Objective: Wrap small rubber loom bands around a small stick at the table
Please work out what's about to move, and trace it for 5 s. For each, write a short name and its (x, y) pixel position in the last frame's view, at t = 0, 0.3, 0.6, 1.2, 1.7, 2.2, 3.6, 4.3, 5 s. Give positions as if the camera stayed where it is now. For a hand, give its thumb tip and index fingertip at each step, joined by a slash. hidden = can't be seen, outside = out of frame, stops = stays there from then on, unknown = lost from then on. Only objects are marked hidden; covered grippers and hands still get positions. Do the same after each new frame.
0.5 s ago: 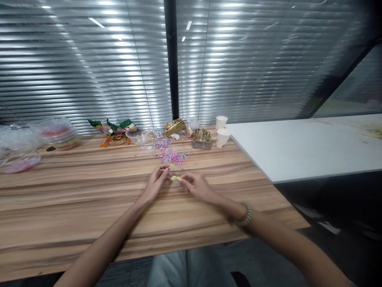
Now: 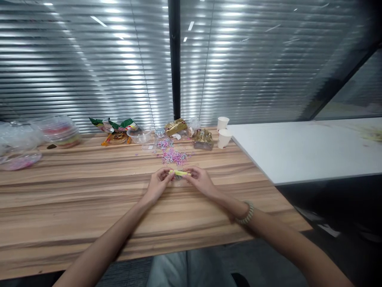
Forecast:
right hand: (184, 175)/(183, 171) (185, 173)/(186, 171) (186, 171)/(186, 171) (188, 168)/(190, 175) (186, 171)/(186, 169) (187, 169)/(187, 171) (187, 170)/(186, 170) (186, 171)/(185, 172) (185, 173)/(185, 173)

